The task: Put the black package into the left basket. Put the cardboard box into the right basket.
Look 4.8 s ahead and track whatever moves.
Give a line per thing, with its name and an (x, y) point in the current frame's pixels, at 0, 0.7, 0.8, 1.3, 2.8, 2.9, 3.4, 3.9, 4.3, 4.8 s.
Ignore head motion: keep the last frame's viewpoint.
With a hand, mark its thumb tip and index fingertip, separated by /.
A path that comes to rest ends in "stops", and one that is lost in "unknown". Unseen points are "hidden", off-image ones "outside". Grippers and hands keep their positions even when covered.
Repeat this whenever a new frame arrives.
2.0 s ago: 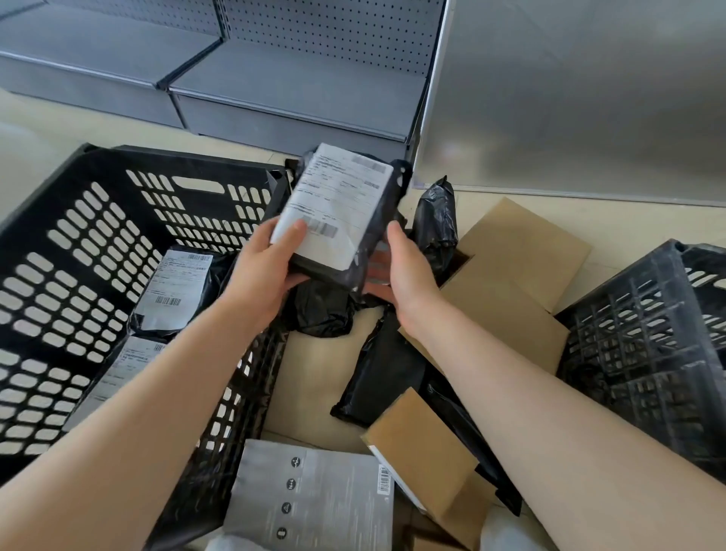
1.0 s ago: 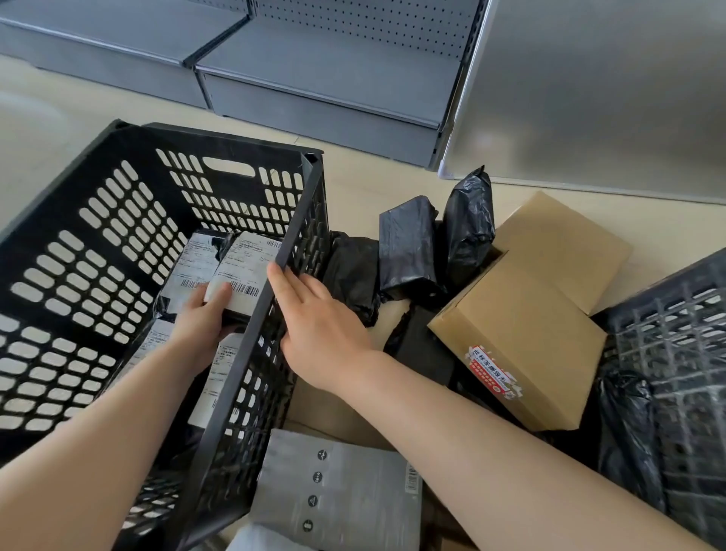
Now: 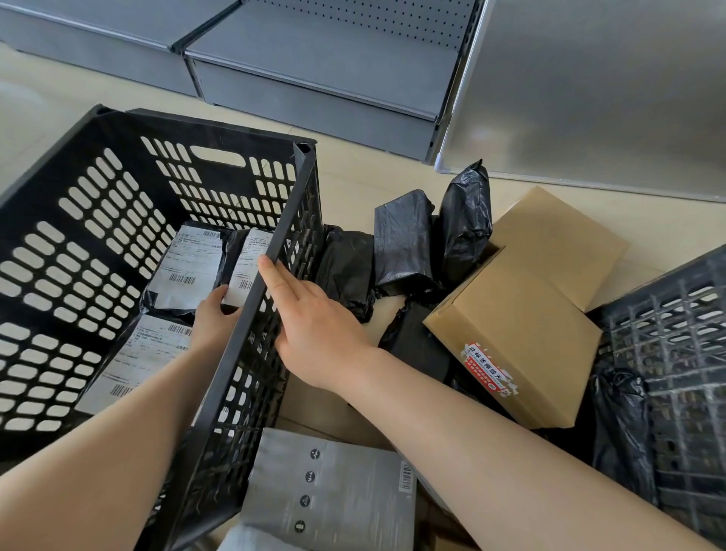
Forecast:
black plastic package with white label: (245, 268) (247, 261) (253, 254) stops
cardboard box with red sticker: (516, 335) (516, 335) (516, 335) (516, 335) (535, 335) (536, 336) (587, 324) (628, 270) (554, 297) (525, 306)
left hand: (251, 302)/(232, 302) (237, 273)/(220, 264) (230, 253)/(223, 247) (289, 181)/(284, 163) (473, 315)/(456, 306) (471, 308)/(466, 311) (486, 275)/(489, 276) (445, 243)/(469, 222) (420, 245)/(441, 227) (421, 277)/(429, 245)
right hand: (282, 323)/(264, 251) (296, 314)/(266, 249) (301, 308)/(272, 244) (410, 276)/(410, 217) (560, 368)/(567, 380) (573, 366)/(572, 373) (641, 321)/(636, 323) (714, 248)/(677, 249) (622, 288)/(609, 272) (589, 300)/(591, 275)

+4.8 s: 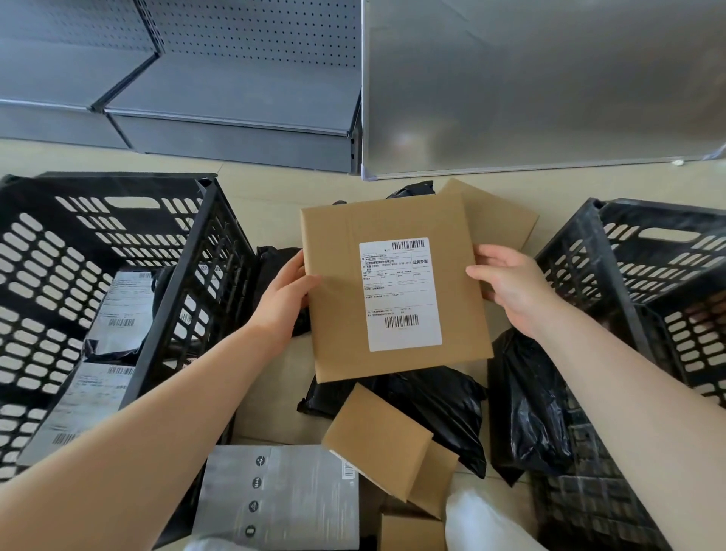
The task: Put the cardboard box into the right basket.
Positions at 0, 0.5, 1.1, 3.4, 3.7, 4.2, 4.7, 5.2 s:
cardboard box with red sticker: (395, 286) (388, 286) (465, 235) (704, 321) (677, 335) (624, 336) (613, 345) (608, 346)
left hand: (318, 278)/(323, 249) (318, 278)/(307, 265) (372, 212)/(370, 211) (627, 358)/(609, 303) (613, 370)/(606, 319) (600, 369)/(601, 321) (597, 368)/(601, 321) (593, 361)/(602, 318)
right hand: (468, 272)/(472, 250) (455, 270)/(462, 250) (534, 234)/(530, 231) outside (724, 332)/outside (661, 332)/(679, 332) (634, 368)/(658, 365) (619, 361)/(661, 362)

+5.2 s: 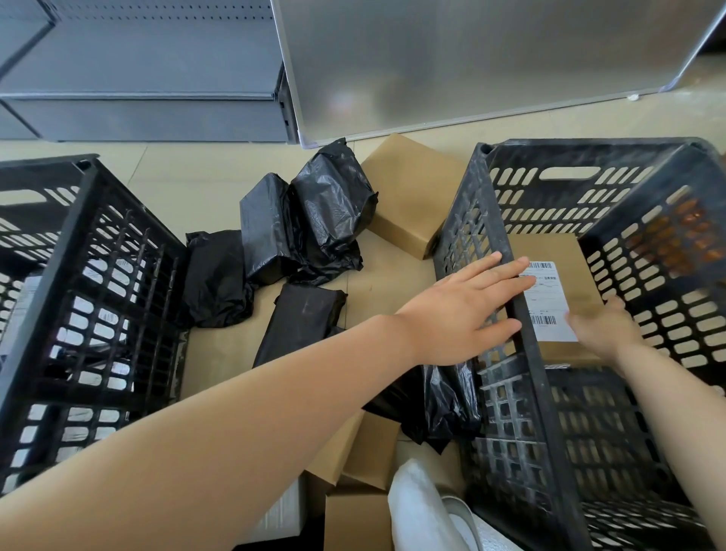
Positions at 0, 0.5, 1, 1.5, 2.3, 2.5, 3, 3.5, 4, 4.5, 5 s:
cardboard box with red sticker: (550, 298) (555, 284) stops
plain cardboard box with white label: (411, 192) (411, 192) (411, 192) (411, 185) (389, 210) (382, 212) (373, 219) (371, 219) (357, 201) (375, 185) (351, 231)
boxy black plastic package with white label: (269, 227) (269, 227) (269, 227) (269, 227) (245, 222) (234, 226) (205, 231) (191, 228) stops
crinkled black plastic package: (335, 193) (335, 193) (335, 193) (335, 193) (306, 209) (294, 212) (272, 234) (261, 242) (255, 252) (234, 255) (225, 262)
left hand: (511, 318)/(522, 271) (389, 257)/(380, 222) (311, 264)/(301, 242) (293, 261)/(292, 239) (308, 260)/(305, 224) (317, 262)/(322, 225) (295, 282)/(299, 270) (280, 288)/(278, 280) (261, 314)/(267, 293) (278, 292)/(269, 273) (260, 236)/(244, 220)
right hand: (560, 312)/(602, 307) (539, 155)/(571, 121) (395, 236)/(417, 209) (403, 250)/(414, 220) (366, 290)/(361, 266) (357, 303)/(353, 281) (354, 292)/(361, 271) (376, 283)/(365, 239) (375, 237)/(385, 202) (398, 225)/(402, 214) (421, 243)/(405, 228)

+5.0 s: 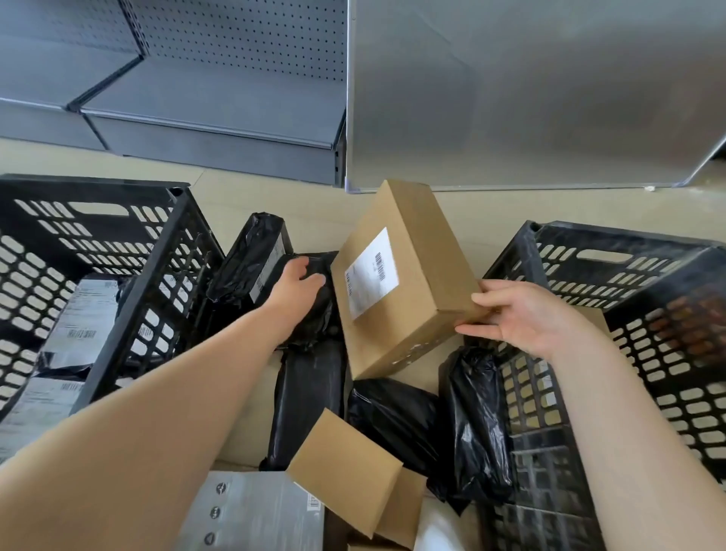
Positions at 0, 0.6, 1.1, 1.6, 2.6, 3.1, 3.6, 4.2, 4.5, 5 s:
plain cardboard box with white label: (403, 281) (391, 306) (412, 285) (379, 261) (414, 209) (618, 234) outside (619, 369) (608, 362) (602, 353)
left hand: (322, 275)/(305, 257) (388, 298)/(372, 282) (332, 295)/(299, 288) (328, 242)/(309, 269) (333, 190)/(338, 204) (534, 205)/(506, 210) (632, 343)/(576, 295) (599, 401)/(564, 341) (590, 397)/(552, 341) (590, 398)/(558, 342)
right hand: (476, 304)/(459, 287) (407, 288)/(446, 285) (458, 291)/(470, 296) (409, 293)/(414, 295) (509, 222)/(528, 234) outside outside (716, 396)/(717, 403) (696, 397)/(699, 408) (680, 380)/(695, 403)

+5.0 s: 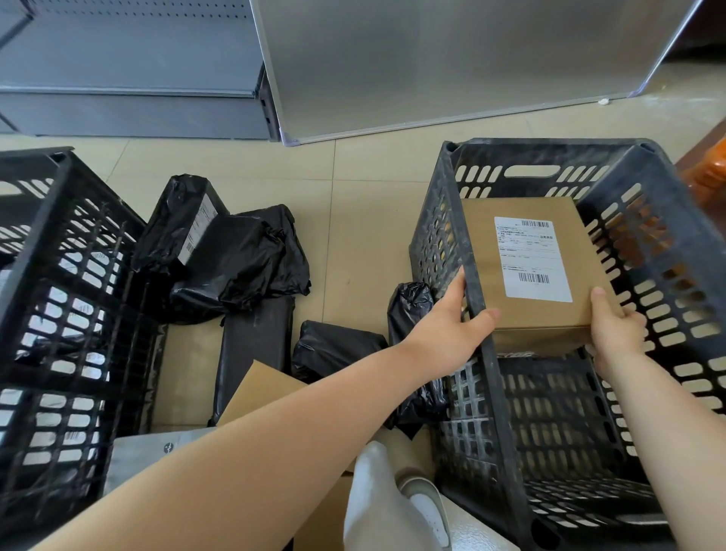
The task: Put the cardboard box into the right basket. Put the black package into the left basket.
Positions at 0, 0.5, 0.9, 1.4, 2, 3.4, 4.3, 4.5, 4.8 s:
boxy black plastic package with white label: (180, 224) (180, 224) (180, 224) (180, 224) (180, 224) (142, 225) (280, 241) (271, 241) (230, 230)
left hand: (493, 308)/(469, 260) (473, 293)/(437, 260) (364, 240)/(343, 224) (217, 269)/(203, 248) (167, 309)/(148, 278) (98, 250)/(102, 248) (207, 289)/(203, 293) (207, 305)/(208, 305) (166, 256)/(191, 260)
right hand: (601, 283)/(620, 305) (594, 271)/(626, 289) (554, 204)/(583, 207) (358, 200)/(380, 182) (328, 313)/(341, 297) (314, 291)/(322, 270) (280, 265)/(299, 265) (267, 262)/(295, 265) (248, 247)/(271, 257)

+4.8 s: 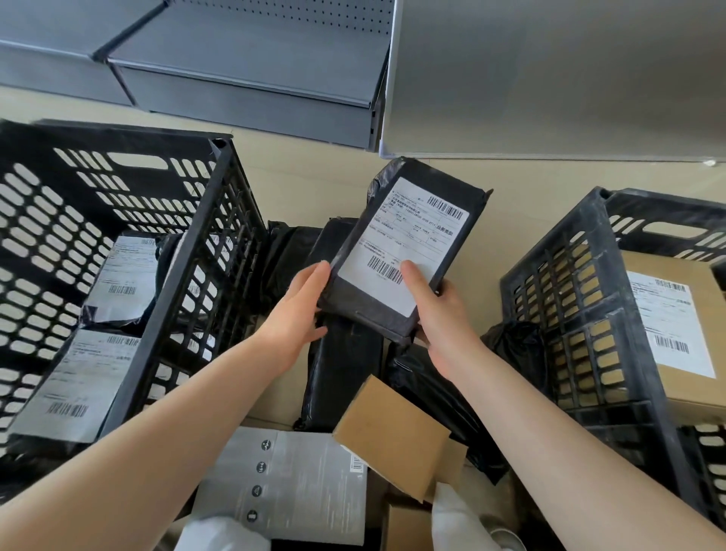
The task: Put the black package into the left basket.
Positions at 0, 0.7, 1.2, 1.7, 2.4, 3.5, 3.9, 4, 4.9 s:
boxy black plastic package with white label: (404, 247) (273, 141) (63, 160) (111, 243) (159, 253) (168, 242) stops
crinkled black plastic package: (330, 245) (330, 245) (330, 245) (330, 245) (330, 245) (330, 245) (330, 245) (330, 245) (345, 263)
left hand: (327, 260)/(330, 264) (228, 202)/(226, 185) (43, 216)/(62, 220) (99, 280)/(112, 286) (137, 289)/(156, 297) (116, 260)/(111, 252) (159, 168)/(165, 138) (201, 154)/(204, 127) (307, 267)/(286, 263)
right hand: (402, 264)/(408, 275) (267, 151)/(286, 185) (179, 209)/(191, 198) (165, 262)/(178, 223) (167, 265)/(178, 224) (195, 239)/(200, 223) (305, 226)/(316, 221) (336, 239)/(348, 234) (360, 299)/(373, 291)

